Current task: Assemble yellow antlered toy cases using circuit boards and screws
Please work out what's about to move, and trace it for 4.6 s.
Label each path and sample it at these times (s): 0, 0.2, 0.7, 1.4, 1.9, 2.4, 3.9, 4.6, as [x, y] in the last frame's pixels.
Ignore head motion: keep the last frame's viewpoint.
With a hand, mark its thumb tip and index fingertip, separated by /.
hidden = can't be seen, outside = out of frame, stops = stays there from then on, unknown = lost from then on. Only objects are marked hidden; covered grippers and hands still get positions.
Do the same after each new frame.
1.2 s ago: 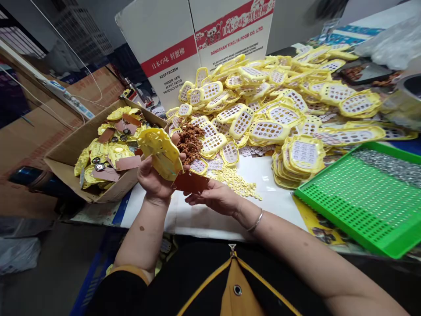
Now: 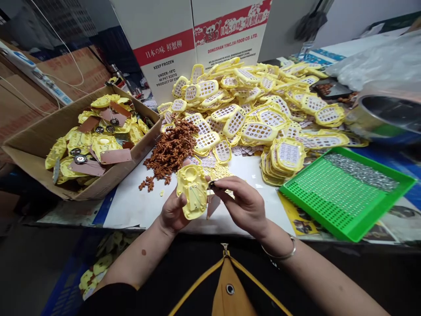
yellow toy back case: [193, 190] [189, 182] [196, 197] [204, 203] [210, 201] [209, 200] [210, 208] [208, 207]
green and brown circuit board: [213, 205] [206, 197] [215, 206] [219, 228] [222, 218] [223, 221] [218, 177] [226, 183]
left hand: [186, 192]/[192, 163] [187, 204]/[190, 163] [183, 205]/[204, 174] [190, 191]/[216, 183] [203, 201]/[217, 178] [197, 194]/[216, 175] [217, 202]/[213, 193] [216, 195]/[213, 193]
right hand: [220, 193]/[214, 186] [222, 209]/[210, 212] [221, 203]/[216, 204] [217, 190]/[210, 184] [225, 191]/[213, 187] [219, 189]/[213, 185] [217, 179]/[221, 194] [229, 188]/[229, 176]

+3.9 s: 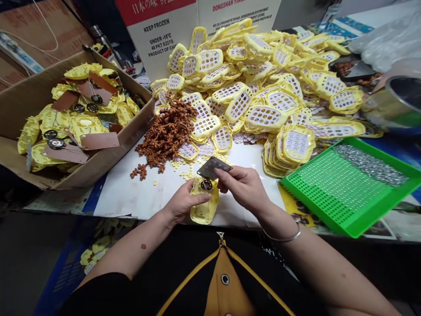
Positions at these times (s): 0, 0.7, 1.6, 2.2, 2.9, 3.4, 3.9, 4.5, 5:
yellow toy back case: [204, 202] [202, 202] [206, 199] [202, 194] [201, 196] [199, 195] [198, 191] [208, 189] [208, 188]
green and brown circuit board: [214, 169] [223, 175] [218, 187] [207, 193] [205, 194] [203, 194] [202, 193] [208, 189] [208, 189]
left hand: [213, 196]/[209, 184] [212, 187]/[208, 184] [210, 186]/[211, 186] [207, 185]/[209, 184] [206, 187]/[207, 185] [201, 186]/[204, 183] [204, 185]/[205, 177] [217, 189]/[211, 176] [216, 189]/[211, 175]
right hand: [213, 171]/[217, 187] [226, 180]/[227, 167] [220, 191]/[219, 192] [210, 201]/[211, 206] [207, 207]/[202, 199] [199, 215]/[199, 200] [198, 208]/[200, 178] [215, 192]/[208, 176] [212, 190]/[207, 176]

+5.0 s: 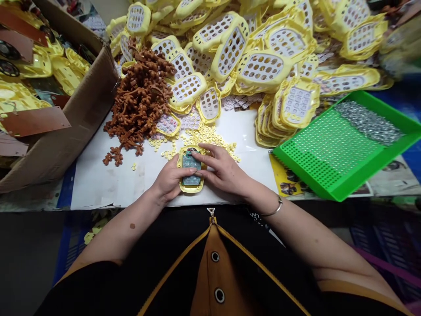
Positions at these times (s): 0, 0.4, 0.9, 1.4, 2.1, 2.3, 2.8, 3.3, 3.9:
yellow toy back case: [191, 170] [243, 175] [272, 179] [272, 178] [272, 178] [271, 177] [269, 178] [269, 179] [289, 180]
green and brown circuit board: [191, 170] [242, 176] [271, 180] [271, 179] [272, 179] [272, 178] [270, 179] [270, 180] [290, 187]
left hand: [200, 170]/[194, 155] [257, 180]/[250, 161] [290, 184]/[276, 165] [290, 181]/[275, 165] [290, 181]/[278, 164] [291, 181]/[278, 164] [288, 182]/[278, 165] [284, 184]/[279, 167] [282, 194]/[308, 170]

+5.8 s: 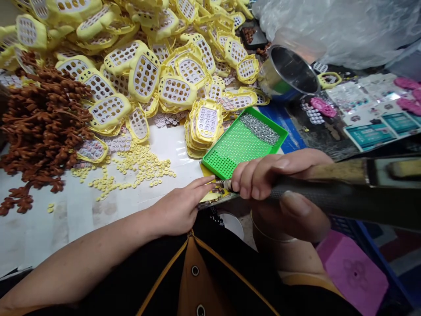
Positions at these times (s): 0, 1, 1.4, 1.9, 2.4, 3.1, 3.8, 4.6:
yellow toy back case: [210, 194] [196, 200] [195, 201] [192, 188] stops
green and brown circuit board: hidden [196, 200] [196, 202] [192, 189] stops
electric screwdriver: hidden [289, 189] [284, 188] [324, 148] [314, 132] [319, 138] [339, 142] [339, 160]
left hand: [194, 210]/[221, 189] [206, 204]/[205, 191] [204, 204]/[205, 191] [203, 190]/[200, 177] [203, 188]/[201, 176] [201, 187]/[197, 174] stops
right hand: [283, 206]/[288, 178] [226, 191]/[230, 169] [214, 190]/[216, 173] [267, 150]/[273, 136] [244, 142]/[246, 133] [247, 143]/[252, 132] [258, 147]/[262, 135] [272, 152]/[278, 140]

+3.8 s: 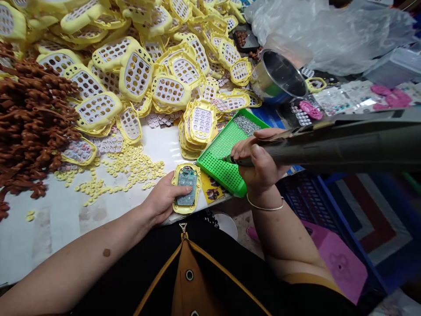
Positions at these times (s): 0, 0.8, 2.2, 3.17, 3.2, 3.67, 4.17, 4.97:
yellow toy back case: [186, 189] [186, 189] [185, 189] [186, 190] [186, 190] [186, 194] [113, 223] [61, 221]
green and brown circuit board: [186, 190] [186, 190] [186, 189] [186, 190] [186, 190] [186, 195] [111, 224] [61, 224]
electric screwdriver: [332, 146] [334, 165] [294, 281] [282, 268] [283, 268] hidden [271, 286] [271, 286]
left hand: [197, 189]/[193, 176] [196, 189]/[191, 175] [194, 191]/[190, 176] [196, 192]/[190, 177] [196, 192]/[191, 177] [196, 199]/[192, 181] [115, 229]/[123, 202] [58, 226]/[78, 201]
right hand: [253, 150]/[257, 138] [267, 155]/[272, 143] [234, 249]/[237, 236] [220, 242]/[224, 229] [220, 241]/[222, 228] [285, 264]/[292, 231] [157, 215]/[150, 204] [61, 128]/[69, 121]

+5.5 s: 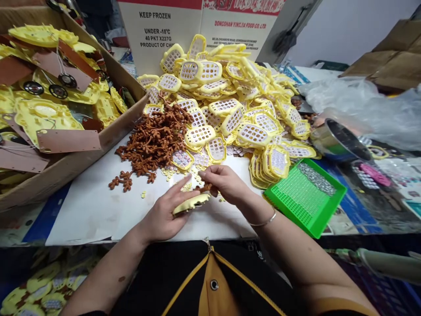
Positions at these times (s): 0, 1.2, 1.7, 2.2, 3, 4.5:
yellow toy back case: [191, 203] [204, 213] [205, 217] [211, 228] [209, 220] [223, 229]
green and brown circuit board: hidden [203, 215] [205, 219] [211, 230] [208, 222] [222, 229]
brown plastic antler: [207, 187] [219, 181] [214, 188] [214, 189] [213, 191] [233, 195]
brown plastic antler: hidden hidden hidden [233, 211] [227, 200] [250, 213]
yellow toy front cover with keypad: [278, 161] [278, 161] [278, 161] [278, 161] [279, 158] [230, 224]
left hand: [188, 211]/[198, 192] [214, 214]/[208, 201] [215, 220]/[211, 206] [221, 233]/[219, 220] [218, 224]/[214, 211] [228, 232]/[235, 220]
right hand: [198, 168]/[207, 180] [228, 190]/[223, 186] [223, 197]/[221, 196] [226, 201]/[221, 197] [269, 174]/[265, 169] [260, 226]/[224, 217]

